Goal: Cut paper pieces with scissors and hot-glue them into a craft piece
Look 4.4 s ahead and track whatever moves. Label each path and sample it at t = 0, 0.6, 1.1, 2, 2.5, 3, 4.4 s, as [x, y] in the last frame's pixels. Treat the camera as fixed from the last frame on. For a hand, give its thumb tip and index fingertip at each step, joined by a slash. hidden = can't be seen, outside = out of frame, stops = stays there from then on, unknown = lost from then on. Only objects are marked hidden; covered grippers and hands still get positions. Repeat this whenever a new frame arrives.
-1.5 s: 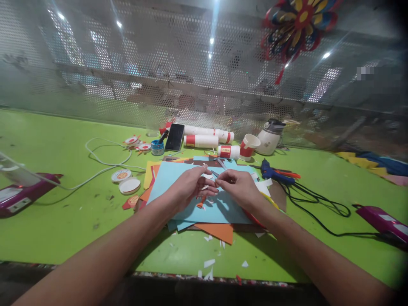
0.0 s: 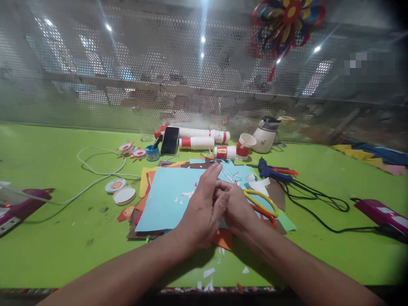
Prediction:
small white paper piece: hidden [213, 183] [213, 185] [185, 155] [181, 155] [176, 153] [212, 176]
left hand: [227, 195]/[224, 168] [216, 179]/[219, 183] [217, 185]/[214, 190] [187, 160]/[184, 160] [183, 159]/[181, 160] [178, 157]/[177, 158] [215, 178]/[212, 182]
right hand: [205, 192]/[211, 191] [212, 180]/[216, 185] [214, 181]/[215, 186] [190, 195]/[191, 192] [188, 195]/[188, 192] [180, 199]/[179, 193] [216, 172]/[217, 177]

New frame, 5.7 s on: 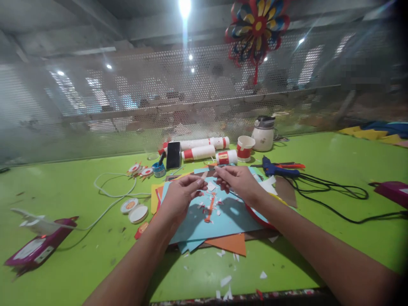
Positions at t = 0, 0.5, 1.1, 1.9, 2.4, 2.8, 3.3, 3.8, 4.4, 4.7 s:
small white paper piece: [205, 176] [190, 168] [187, 168] [213, 186] [213, 187] [216, 185] [220, 190] [219, 189] [222, 192] [224, 194]
left hand: [209, 180]/[206, 182] [193, 173]/[191, 174] [190, 171]/[187, 173] [215, 191]/[209, 191] [214, 189]/[211, 191] [217, 189]/[213, 191] [223, 194]/[218, 196] [222, 193]/[215, 194] [226, 196]/[218, 193] [227, 196]/[222, 197]
right hand: [217, 168]/[214, 181] [203, 207]/[200, 202] [207, 207]/[205, 202] [220, 188]/[221, 192] [220, 184]/[215, 188] [220, 184]/[216, 187] [221, 186]/[224, 193] [221, 184]/[220, 187] [222, 189]/[222, 191] [224, 191]/[223, 194]

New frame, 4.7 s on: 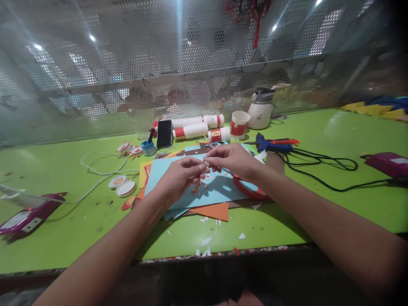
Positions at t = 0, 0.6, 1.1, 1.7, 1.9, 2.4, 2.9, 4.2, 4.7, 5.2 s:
left hand: [209, 166]/[205, 168] [210, 172]/[206, 170] [208, 173]/[207, 172] [209, 176]/[209, 178] [209, 174]/[209, 177] [208, 173]/[208, 174] [211, 172]/[211, 172] [207, 164]/[215, 171] stops
right hand: [206, 161]/[206, 164] [207, 165]/[206, 168] [207, 165]/[203, 170] [206, 169]/[201, 173] [206, 167]/[202, 165] [204, 165]/[203, 170] [207, 161]/[205, 166] [208, 159]/[209, 161] stops

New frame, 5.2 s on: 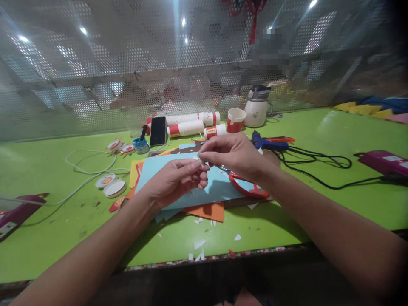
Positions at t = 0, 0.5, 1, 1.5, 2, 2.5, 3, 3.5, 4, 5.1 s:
small white paper piece: [201, 160] [205, 159] [205, 167] [205, 167] [205, 165] [206, 166] [204, 162] [202, 156] [201, 153] [204, 163]
left hand: [203, 163]/[209, 172] [204, 162]/[207, 168] [209, 176]/[208, 179] [208, 174]/[209, 178] [208, 171]/[208, 177] [209, 174]/[209, 180] [206, 171]/[207, 179] [205, 160]/[206, 165] [203, 160]/[204, 168] [208, 170]/[209, 174]
right hand: [201, 157]/[201, 159] [205, 151]/[207, 153] [205, 159]/[206, 161] [205, 158]/[206, 162] [205, 157]/[208, 162] [206, 158]/[210, 166] [205, 155]/[208, 163] [202, 153]/[202, 159] [208, 137]/[205, 149] [205, 156]/[208, 160]

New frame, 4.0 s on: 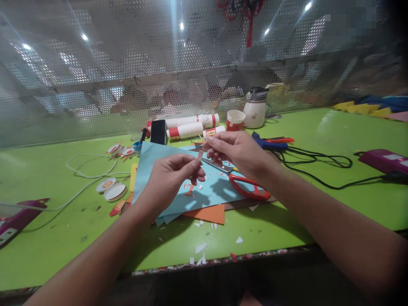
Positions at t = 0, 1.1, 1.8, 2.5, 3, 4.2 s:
small white paper piece: [200, 156] [204, 165] [201, 158] [198, 156] [199, 162] [191, 150]
left hand: [202, 162]/[203, 170] [208, 173]/[208, 176] [203, 164]/[206, 165] [198, 161]/[196, 164] [201, 165]/[199, 170] [191, 155]/[189, 163]
right hand: [207, 140]/[204, 151] [204, 158]/[207, 163] [202, 153]/[206, 159] [206, 141]/[206, 151] [200, 157]/[202, 163] [254, 184]/[241, 178]

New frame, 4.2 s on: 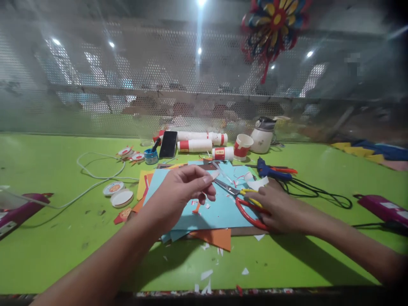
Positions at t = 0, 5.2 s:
small white paper piece: [215, 174] [204, 173]
left hand: [215, 179]/[212, 186] [207, 172]/[202, 183]
right hand: [260, 211]/[247, 202] [241, 210]/[237, 211]

